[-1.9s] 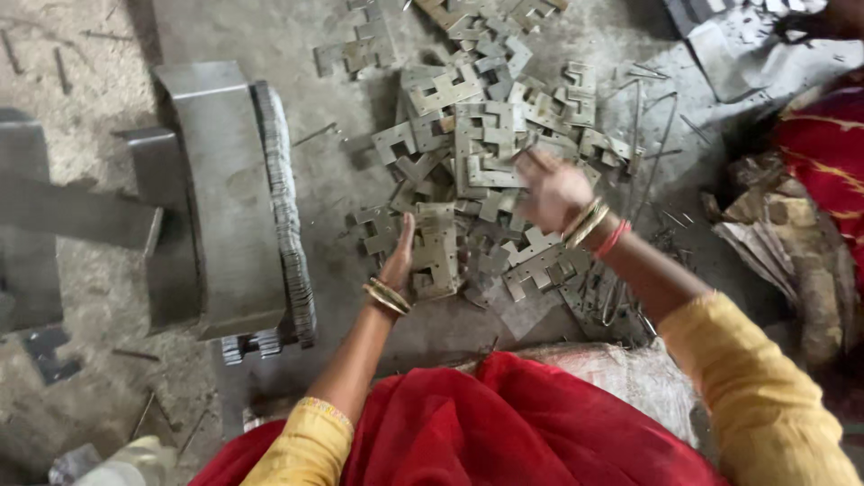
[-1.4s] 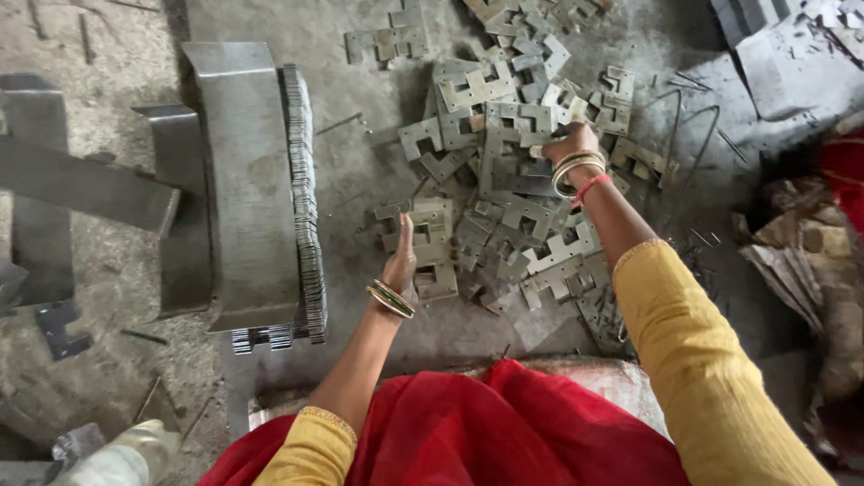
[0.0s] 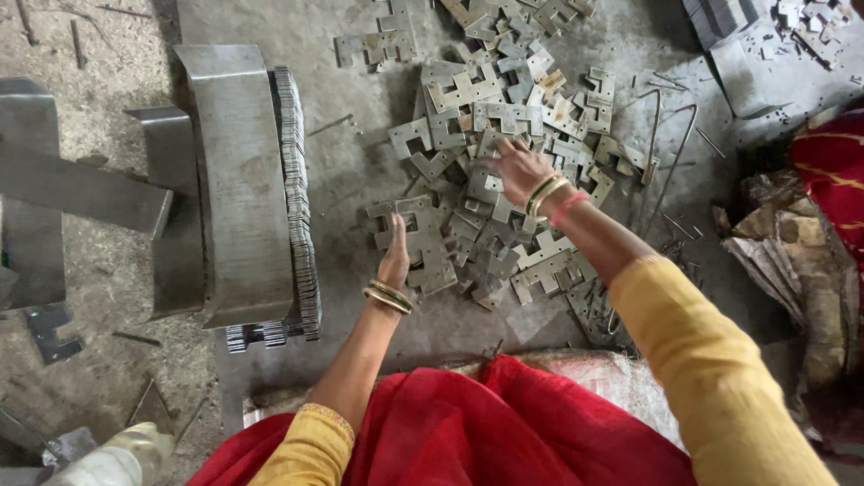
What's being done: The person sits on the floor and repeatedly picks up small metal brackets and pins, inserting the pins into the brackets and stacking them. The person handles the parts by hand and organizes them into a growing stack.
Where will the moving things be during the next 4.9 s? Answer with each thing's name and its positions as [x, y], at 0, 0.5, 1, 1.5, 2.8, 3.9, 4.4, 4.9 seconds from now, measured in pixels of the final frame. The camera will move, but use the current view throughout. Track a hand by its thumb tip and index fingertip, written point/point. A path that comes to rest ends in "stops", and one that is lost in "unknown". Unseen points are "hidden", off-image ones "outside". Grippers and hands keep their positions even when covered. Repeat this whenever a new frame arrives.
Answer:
stack of notched metal hinge plates: [427, 248] [418, 254] [419, 249] [419, 247] [406, 265] [414, 257] [408, 260] [421, 261]
left hand: [391, 216]/[431, 220] [388, 216]/[429, 224] [393, 218]/[430, 221] [392, 222]/[426, 225] [370, 235]/[405, 234] [381, 235]/[402, 236] [370, 233]/[416, 231] [372, 226]/[422, 224]
right hand: [504, 181]/[472, 164] [497, 179]/[479, 173] [517, 180]/[507, 155] [507, 205]/[500, 182] [509, 133]/[494, 93] [483, 149]/[499, 129] [517, 183]/[512, 178] [507, 204]/[493, 167]

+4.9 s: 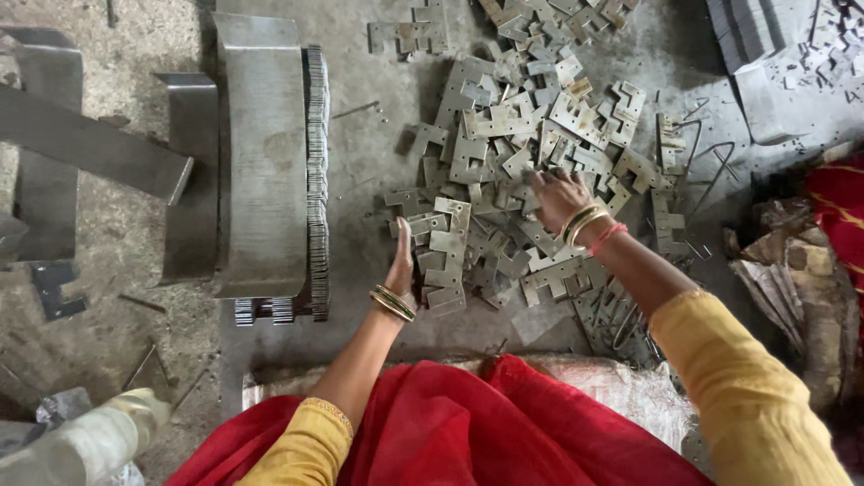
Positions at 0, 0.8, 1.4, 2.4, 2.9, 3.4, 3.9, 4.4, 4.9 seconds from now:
stack of notched metal hinge plates: [440, 259] [443, 270] [444, 264] [435, 266] [419, 254] [414, 273] [425, 263] [411, 269] [408, 270]
shiny notched hinge plate: [499, 117] [499, 117] [499, 117] [493, 113] [596, 58] [591, 80] stops
left hand: [397, 220]/[444, 222] [397, 219]/[451, 224] [404, 227]/[447, 241] [405, 230]/[434, 232] [393, 233]/[425, 232] [385, 243]/[413, 238] [390, 237]/[424, 236] [389, 246]/[409, 248] [388, 244]/[411, 245]
right hand: [530, 211]/[520, 172] [512, 211]/[502, 193] [519, 197]/[509, 173] [502, 137]/[491, 108] [518, 188]/[499, 165] [483, 177]/[447, 151] [489, 196]/[473, 178] [498, 215]/[499, 201] [489, 236]/[485, 219]

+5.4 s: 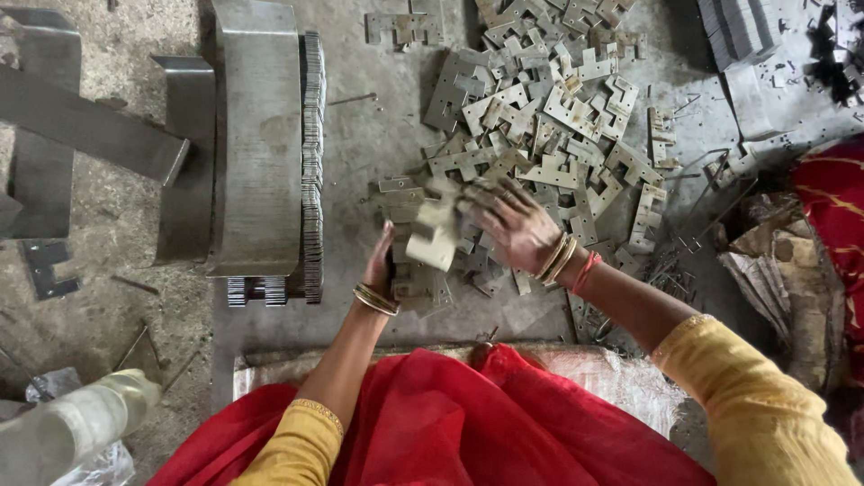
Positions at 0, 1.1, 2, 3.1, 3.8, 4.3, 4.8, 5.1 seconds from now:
stack of notched metal hinge plates: [416, 263] [411, 269] [425, 252] [449, 259] [469, 258] [433, 266] [444, 251] [438, 249]
pale notched hinge plate: [556, 171] [556, 171] [556, 171] [556, 171] [556, 171] [560, 156] [530, 180] [443, 235]
left hand: [390, 226]/[415, 228] [386, 240]/[422, 242] [400, 233]/[438, 241] [434, 242]/[463, 248] [454, 231]/[480, 248] [404, 259]/[428, 252] [409, 234]/[443, 233] [414, 236]/[446, 235]
right hand: [487, 221]/[469, 196] [515, 181]/[484, 167] [529, 220]/[517, 196] [475, 281]/[462, 264] [600, 275]/[597, 253] [557, 184]/[555, 157] [530, 204]/[518, 177] [558, 201]/[571, 179]

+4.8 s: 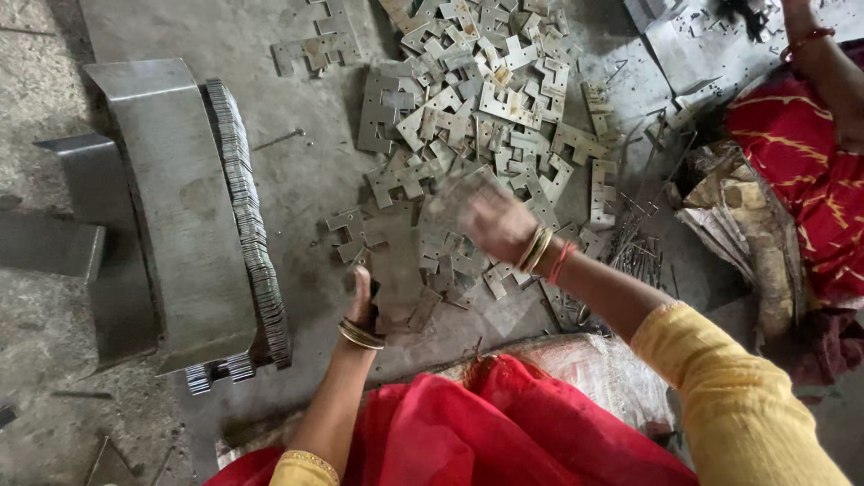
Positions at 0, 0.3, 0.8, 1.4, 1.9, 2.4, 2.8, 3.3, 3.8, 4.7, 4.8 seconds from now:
stack of notched metal hinge plates: [397, 277] [391, 275] [408, 263] [404, 279] [391, 259] [262, 197] [237, 264] [204, 275] [200, 276] [217, 287] [230, 288]
pale notched hinge plate: [456, 200] [387, 268] hidden hidden hidden hidden hidden hidden hidden hidden hidden
left hand: [356, 270]/[394, 256] [360, 271]/[397, 259] [372, 262]/[393, 246] [377, 258]/[400, 255] [360, 256]/[374, 249] [252, 263]/[221, 206] [213, 322]/[201, 274] [34, 292]/[118, 264] [64, 279]/[93, 263] [231, 348]/[238, 338] [239, 353]/[245, 343]
right hand: [469, 214]/[451, 190] [502, 198]/[511, 172] [440, 219]/[432, 196] [393, 286]/[371, 270] [403, 244]/[401, 232] [361, 271]/[355, 210] [244, 314]/[218, 228] [212, 315]/[189, 239] [188, 327]/[155, 247] [224, 314]/[173, 265] [223, 324]/[182, 269]

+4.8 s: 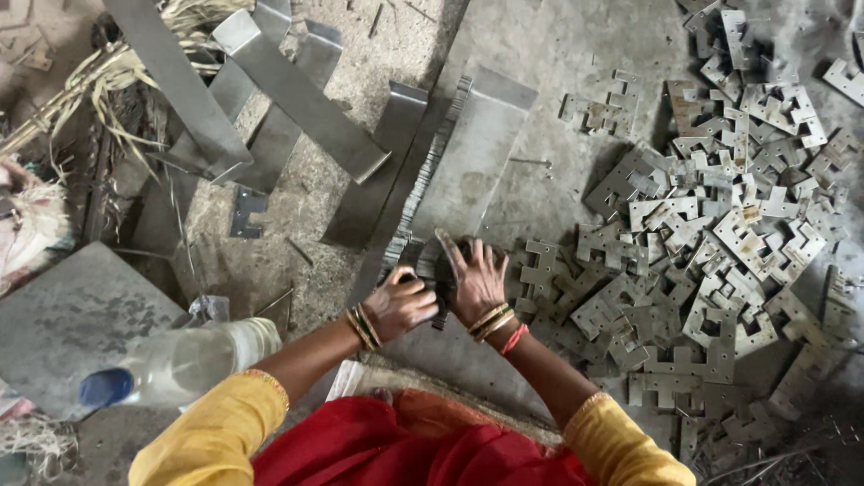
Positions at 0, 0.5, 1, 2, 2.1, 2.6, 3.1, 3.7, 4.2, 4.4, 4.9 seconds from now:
stack of notched metal hinge plates: [429, 257] [469, 148] [500, 138] stops
small stack of notched metal hinge plates: hidden hidden hidden hidden hidden hidden [664, 386] [632, 367] [637, 375] [638, 377] [641, 369]
left hand: [421, 308]/[430, 304] [445, 313]/[446, 307] [466, 309]/[454, 289] [613, 387]/[604, 370] [606, 390]/[600, 375] [627, 409]/[620, 396] [663, 341]/[678, 375] [639, 341]/[646, 366] [644, 343]/[643, 364] [659, 366]/[650, 369] [654, 356]/[657, 352]
right hand: [436, 281]/[442, 226] [458, 178]/[483, 115] [601, 191]/[615, 128] outside outside [716, 420]/[703, 393] [766, 433]/[771, 413] [727, 403]/[713, 373] [745, 404]/[742, 379] [738, 373]/[769, 359] [735, 369]/[769, 353]

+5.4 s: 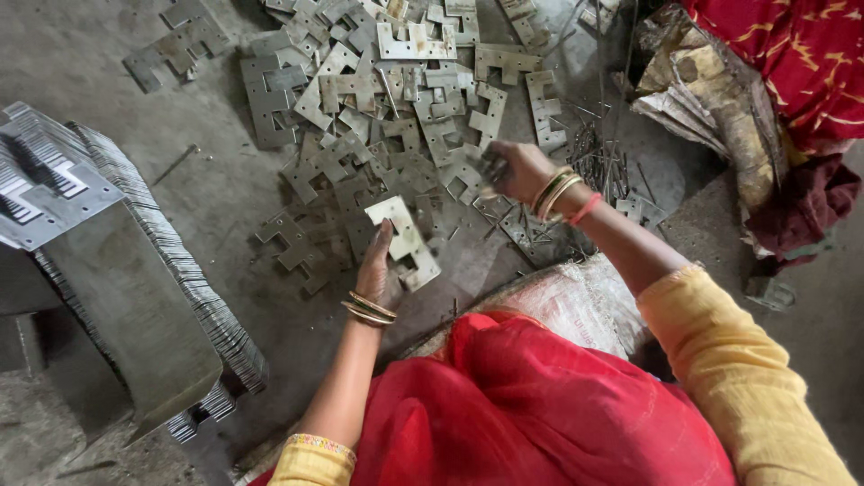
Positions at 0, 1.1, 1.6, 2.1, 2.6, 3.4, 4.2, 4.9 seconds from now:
small stack of notched metal hinge plates: [404, 244] [405, 249] [407, 241] [414, 228] [408, 231] [410, 229] [419, 228] [404, 234]
tarnished notched hinge plate: [506, 62] [506, 62] [506, 62] [506, 62] [506, 62] [506, 62] [419, 226] hidden
rusty notched hinge plate: [525, 22] [525, 22] [525, 22] [525, 22] [525, 22] [525, 22] [525, 22] [519, 76]
left hand: [388, 227]/[405, 217] [402, 239]/[395, 232] [393, 218]/[414, 213] [363, 199]/[418, 198] [373, 205]/[413, 201] [383, 209]/[417, 207] [394, 199]/[428, 203] [373, 203]/[415, 206]
right hand: [497, 187]/[484, 168] [517, 144]/[529, 137] [518, 160]/[509, 147] [473, 119]/[532, 77] [481, 166]/[465, 157] [498, 109]/[487, 115] [498, 156]/[489, 148] [537, 106]/[535, 85]

